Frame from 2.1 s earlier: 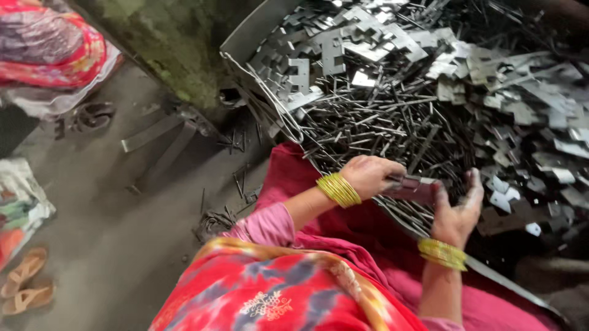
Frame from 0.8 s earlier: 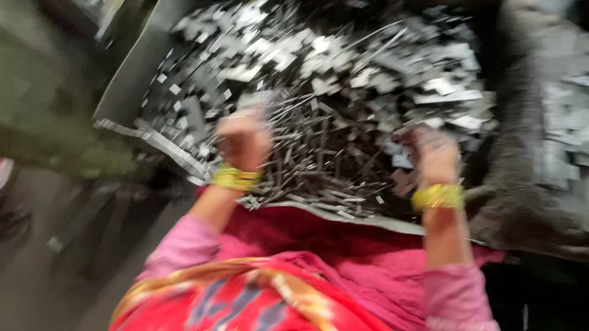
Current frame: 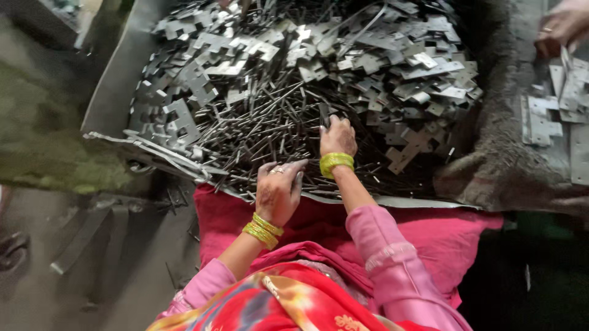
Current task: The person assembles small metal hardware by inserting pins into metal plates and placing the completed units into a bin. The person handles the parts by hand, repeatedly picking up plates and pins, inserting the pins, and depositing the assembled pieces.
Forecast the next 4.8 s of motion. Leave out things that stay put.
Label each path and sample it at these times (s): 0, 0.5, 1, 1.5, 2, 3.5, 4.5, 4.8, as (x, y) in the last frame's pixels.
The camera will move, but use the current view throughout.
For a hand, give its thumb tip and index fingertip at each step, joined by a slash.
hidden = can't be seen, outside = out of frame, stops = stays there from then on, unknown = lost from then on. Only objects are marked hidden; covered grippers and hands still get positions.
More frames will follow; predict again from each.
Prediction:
notched steel hinge plate: (326, 117) (462, 194) (386, 173) (367, 167) (349, 151) hidden hidden hidden
notched steel hinge plate: (408, 150) (408, 150) (314, 151) (356, 166) (330, 166) hidden hidden hidden
steel hinge pin: hidden (453, 183) (379, 165) (358, 157) (335, 149) hidden hidden hidden
notched steel hinge plate: hidden hidden hidden hidden hidden (303, 134) (469, 175) (434, 194)
steel hinge pin: hidden hidden hidden hidden hidden hidden (459, 163) (437, 171)
left hand: (301, 173)/(305, 161) (391, 162)/(380, 154) (306, 143)/(309, 138) (359, 146)/(364, 134) (337, 168)/(340, 168) (281, 128)/(275, 107) (383, 146)/(371, 148) (372, 144)/(361, 147)
right hand: (322, 129)/(332, 123) (468, 179)/(462, 175) (373, 164)/(377, 150) (383, 152)/(368, 146) (344, 146)/(349, 138) (343, 162)/(366, 120) (448, 157)/(449, 154) (434, 173)/(432, 167)

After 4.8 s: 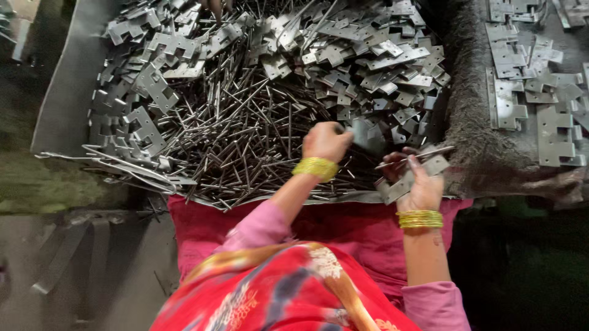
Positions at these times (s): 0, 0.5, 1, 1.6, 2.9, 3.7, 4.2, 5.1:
notched steel hinge plate: (414, 179) (368, 181) (328, 166) (324, 144) (470, 94) outside hidden hidden
notched steel hinge plate: (367, 136) (284, 129) (263, 130) (310, 160) (493, 92) outside hidden hidden
steel hinge pin: (416, 157) (371, 169) (324, 162) (309, 141) hidden hidden hidden hidden
notched steel hinge plate: hidden hidden hidden hidden (166, 72) (156, 81) (314, 145) (321, 130)
left hand: (351, 133)/(342, 137) (271, 97)/(260, 106) (263, 131)/(262, 129) (304, 162)/(295, 151) (173, 104)/(185, 83) (165, 97)/(141, 88) (309, 132)/(304, 125) (283, 155)/(280, 154)
right hand: (413, 158)/(411, 154) (379, 156)/(370, 157) (333, 147)/(325, 145) (313, 144)/(307, 136) (463, 100)/(498, 98) (555, 53)/(588, 41) (319, 160)/(307, 156) (305, 112)/(301, 112)

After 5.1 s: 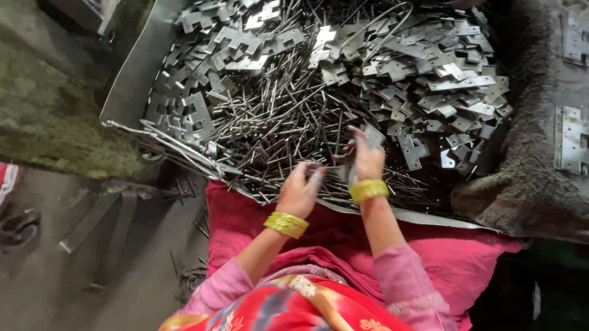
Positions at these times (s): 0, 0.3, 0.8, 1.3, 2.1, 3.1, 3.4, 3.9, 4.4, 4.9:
notched steel hinge plate: (363, 150) (348, 133) (439, 202) (402, 187) (373, 163) (510, 145) outside hidden hidden hidden
notched steel hinge plate: hidden hidden hidden hidden (360, 179) (525, 147) outside hidden hidden hidden
steel hinge pin: hidden (348, 126) (433, 196) (397, 180) (361, 158) hidden hidden hidden hidden hidden
notched steel hinge plate: (197, 117) (197, 117) (197, 117) (197, 117) hidden hidden (185, 103) (360, 157) (358, 116) (396, 133)
left hand: (322, 171)/(318, 168) (316, 165)/(321, 166) (450, 119)/(452, 116) (340, 153)/(345, 148) (354, 184)/(350, 177) (201, 110)/(191, 98) (194, 114)/(188, 108) (355, 156)/(345, 137) (301, 179)/(302, 172) (337, 141)/(337, 135)
right hand: (350, 130)/(344, 129) (339, 136)/(349, 136) (450, 183)/(446, 176) (403, 172)/(401, 165) (377, 153)/(374, 142) (511, 158)/(531, 155) outside (431, 153)/(424, 139) (350, 123)/(360, 117) (393, 137)/(404, 138)

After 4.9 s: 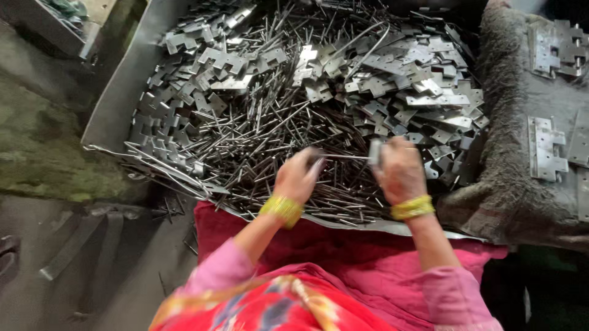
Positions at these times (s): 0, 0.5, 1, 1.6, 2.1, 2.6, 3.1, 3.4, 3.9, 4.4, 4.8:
notched steel hinge plate: (376, 154) (411, 197) (357, 203) (354, 194) (313, 219) (379, 204) (570, 118) (570, 84) hidden hidden hidden
steel hinge pin: (344, 157) (396, 198) (347, 205) hidden hidden hidden hidden hidden hidden hidden hidden
notched steel hinge plate: hidden (367, 87) (293, 163) (342, 205) (314, 218) (390, 194) (582, 119) (573, 85) hidden hidden hidden
notched steel hinge plate: hidden hidden (316, 176) (316, 176) (316, 176) (316, 176) (316, 176) (316, 176) (316, 176) (316, 176) (335, 176)
notched steel hinge plate: hidden hidden hidden hidden hidden hidden hidden hidden (389, 184) (351, 159) (415, 199)
left hand: (320, 162)/(319, 155) (356, 92)/(355, 101) (289, 161)/(287, 157) (345, 186)/(333, 168) (308, 217)/(313, 204) (185, 148)/(184, 144) (186, 156)/(197, 152) (228, 164)/(230, 154) (321, 240)/(326, 229) (297, 211)/(299, 204) (341, 153)/(340, 154)
right hand: (375, 155)/(386, 155) (417, 181)/(413, 177) (356, 189)/(353, 182) (361, 179)/(352, 174) (327, 218)/(324, 198) (389, 207)/(393, 198) (558, 127)/outside (549, 107)/(573, 104) (382, 174)/(373, 163) (361, 162)/(360, 163) (412, 181)/(410, 178)

